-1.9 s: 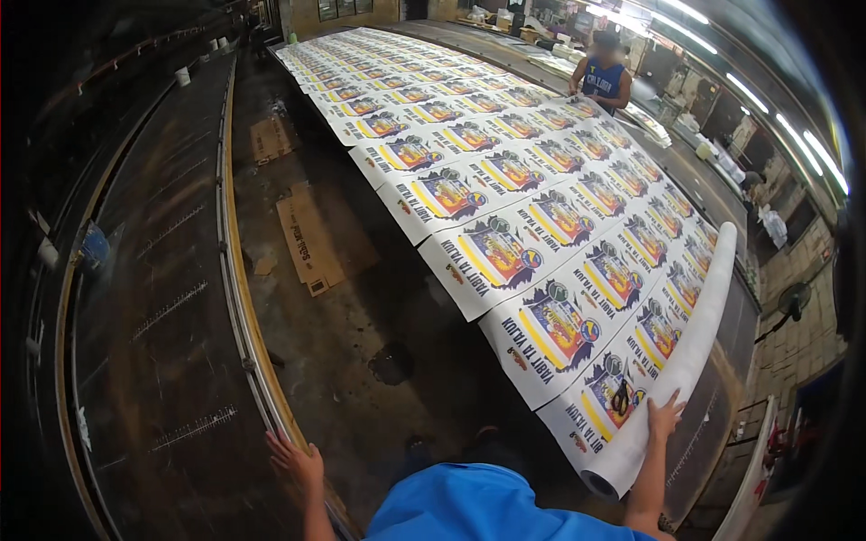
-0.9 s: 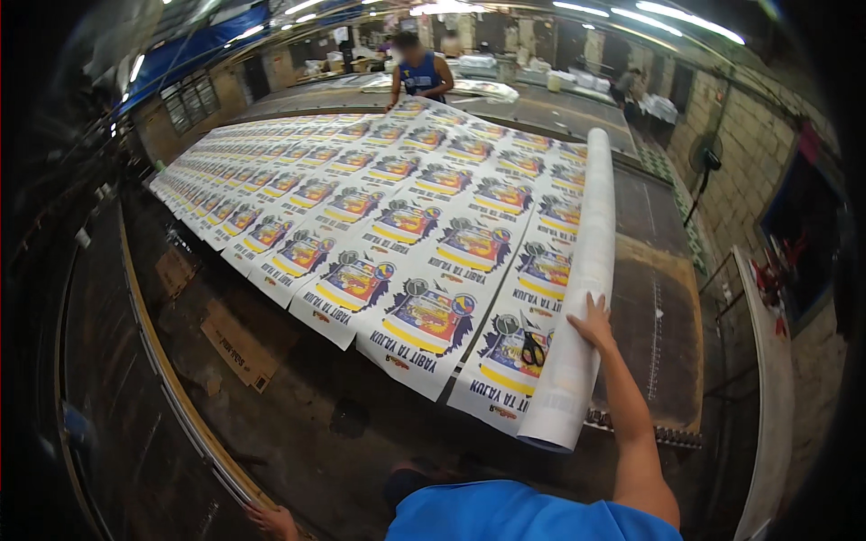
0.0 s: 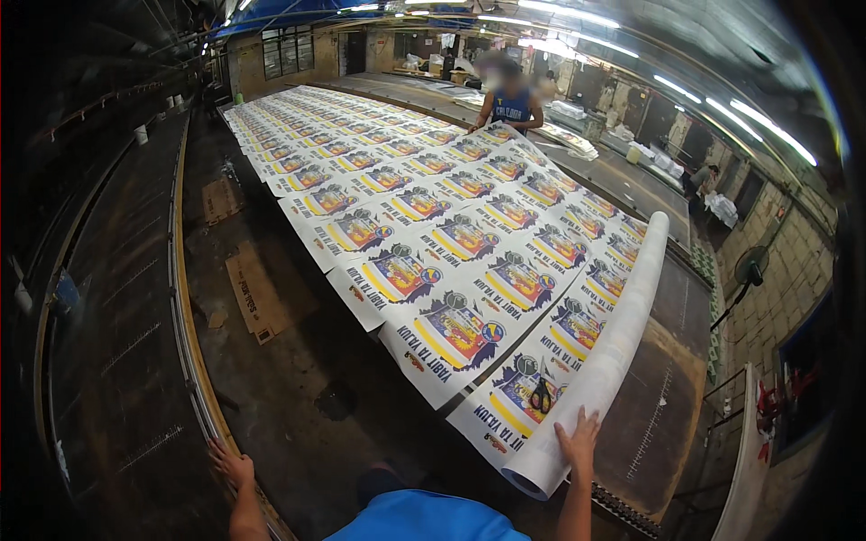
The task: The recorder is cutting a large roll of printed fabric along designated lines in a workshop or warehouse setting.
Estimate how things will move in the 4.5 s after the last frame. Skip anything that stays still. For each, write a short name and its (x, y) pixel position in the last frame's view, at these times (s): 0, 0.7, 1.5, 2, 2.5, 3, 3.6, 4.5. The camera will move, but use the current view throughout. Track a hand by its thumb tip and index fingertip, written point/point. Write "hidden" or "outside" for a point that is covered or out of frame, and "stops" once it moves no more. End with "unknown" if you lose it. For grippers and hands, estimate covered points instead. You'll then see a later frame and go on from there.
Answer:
right hand: (567, 423)/(594, 407) (579, 398)/(599, 384) (565, 399)/(580, 384) (581, 398)/(604, 377) (632, 393)/(660, 379) (591, 406)/(612, 395) (606, 410)/(623, 398) (578, 411)/(601, 396)

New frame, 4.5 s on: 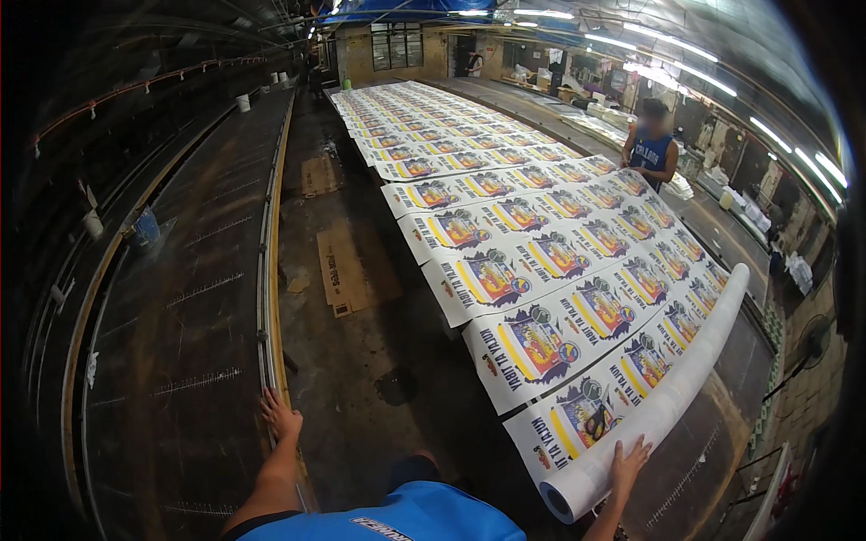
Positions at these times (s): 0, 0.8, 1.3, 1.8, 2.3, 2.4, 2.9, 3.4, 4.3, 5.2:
large roll of printed white fabric: (689, 379) (690, 380) (688, 381) (691, 375) (691, 375) (691, 375) (690, 373) (690, 368) (689, 361) (671, 380)
right hand: (625, 445)/(650, 436) (653, 429)/(671, 418) (626, 438)/(650, 425) (652, 438)/(643, 448) (659, 439)/(642, 451) (626, 432)/(624, 435) (636, 434)/(656, 423) (628, 437)/(653, 424) (635, 436)/(663, 430) (615, 445)/(657, 438)

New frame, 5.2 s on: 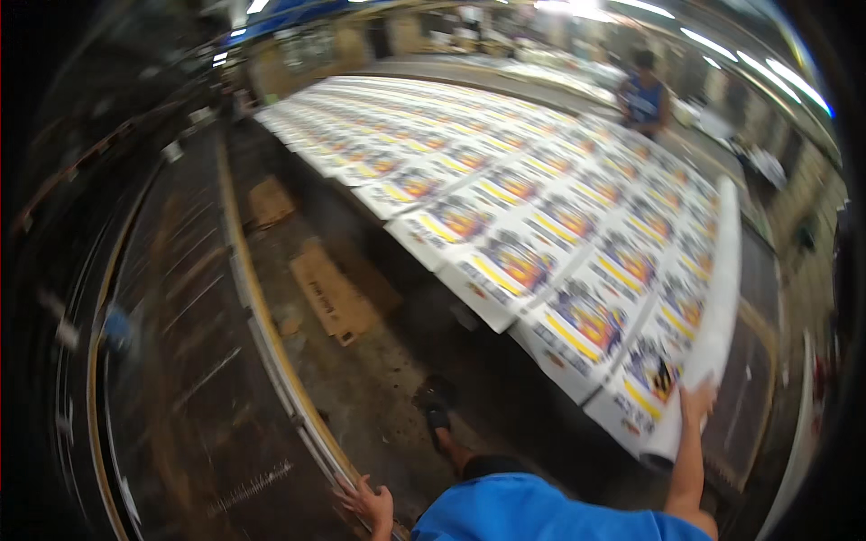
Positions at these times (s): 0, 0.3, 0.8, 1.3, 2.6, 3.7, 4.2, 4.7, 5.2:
large roll of printed white fabric: (717, 318) (720, 316) (719, 314) (719, 309) (729, 292) (727, 314) (730, 300) (734, 279) (736, 283)
left hand: (380, 492)/(365, 481) (372, 492)/(352, 478) (365, 491)/(343, 475) (367, 485)/(350, 471) (708, 399)/(718, 379) (667, 483)/(693, 468) (673, 493)/(685, 487) (710, 469)/(716, 464) (707, 464)/(712, 463)
right hand: (681, 390)/(715, 372) (682, 389)/(714, 373) (688, 370)/(721, 356) (702, 325)/(730, 316) (713, 301)/(734, 295) (681, 390)/(717, 377) (696, 353)/(727, 341) (708, 307)/(733, 298) (710, 292)/(729, 279)

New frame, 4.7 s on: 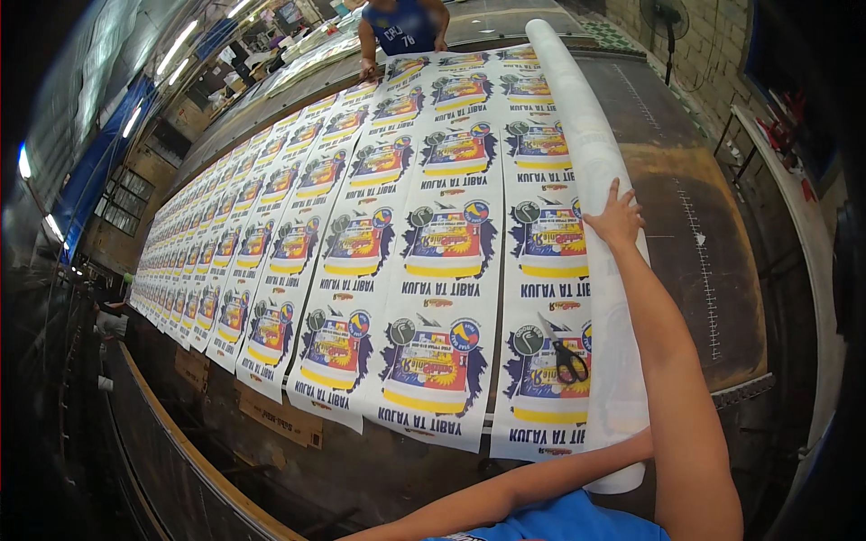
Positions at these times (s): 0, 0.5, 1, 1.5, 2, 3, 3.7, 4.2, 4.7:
large roll of printed white fabric: (598, 183) (602, 181) (610, 219) (619, 275) (618, 272) (604, 254) (602, 242) (603, 242) (606, 250)
left hand: (685, 455)/(697, 435) (683, 441)/(693, 427) (666, 445)/(677, 424) (594, 479)/(607, 452) (376, 483)/(359, 465) outside outside stops
right hand: (588, 218)/(620, 179) (581, 192)/(598, 155) (586, 282)/(594, 240) (598, 381)/(619, 338) (585, 460)/(605, 430) (603, 379)/(651, 331) (607, 339)/(652, 303) stops

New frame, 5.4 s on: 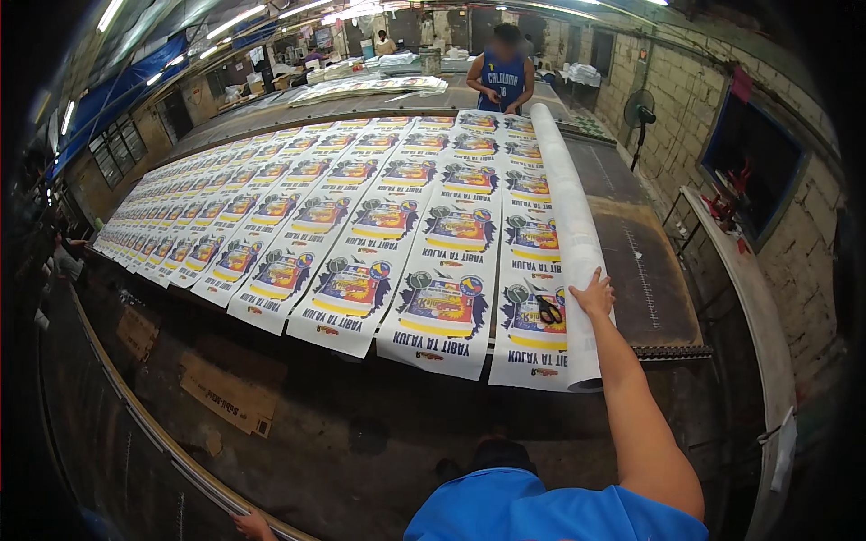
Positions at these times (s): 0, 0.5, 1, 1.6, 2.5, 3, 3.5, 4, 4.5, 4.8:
large roll of printed white fabric: (575, 227) (575, 225) (576, 225) (578, 228) (585, 225) (588, 237) (587, 241) (582, 237) (584, 227) (582, 216)
cut strip of printed fabric: (461, 200) (461, 200) (461, 200) (461, 200) (461, 200) (461, 200) (461, 200) (470, 191) (461, 188) (455, 182)
left hand: (249, 512)/(231, 516) (248, 506)/(240, 516) (251, 512)/(232, 514) (252, 515)/(232, 518) (246, 473)/(232, 478) (238, 452)/(220, 451) (279, 332)/(274, 321) (403, 325)/(388, 321) (412, 276)/(410, 272) (405, 249)/(405, 240)

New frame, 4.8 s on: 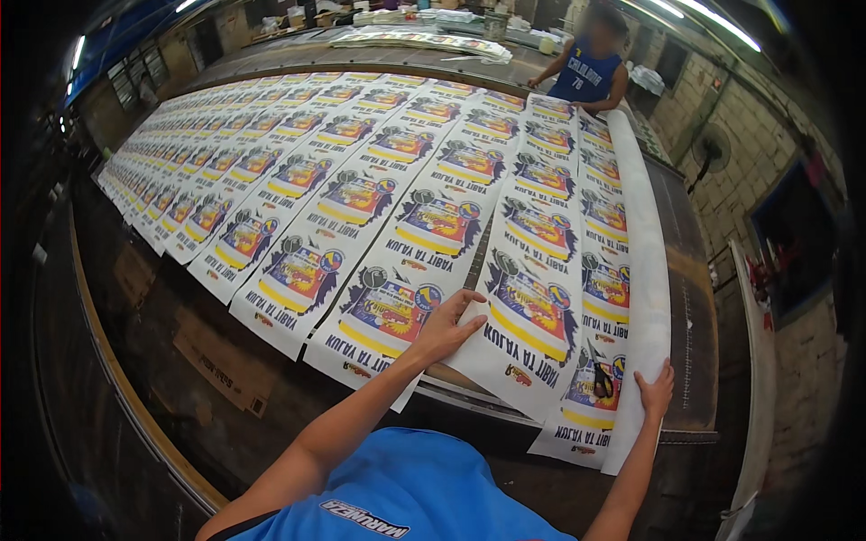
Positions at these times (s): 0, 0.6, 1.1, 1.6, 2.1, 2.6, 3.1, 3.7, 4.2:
cut strip of printed fabric: (540, 203) (494, 197) (453, 207) (453, 197) (386, 195) (370, 196) (333, 167) (303, 174) (292, 159)
left hand: (487, 317)/(485, 300) (360, 318)/(352, 295) (343, 351)/(339, 321) (331, 325)/(331, 327) (259, 291)/(260, 288) (265, 292)/(263, 286) (201, 240)/(208, 228) (222, 265)/(222, 259) (185, 219)/(188, 218)
right hand: (638, 377)/(671, 358) (508, 368)/(513, 363) (442, 352)/(452, 348) (431, 330)/(455, 317) (362, 331)/(384, 318) (330, 315)/(333, 318) (270, 274)/(282, 267) (250, 280)/(257, 283) (200, 233)/(205, 230)

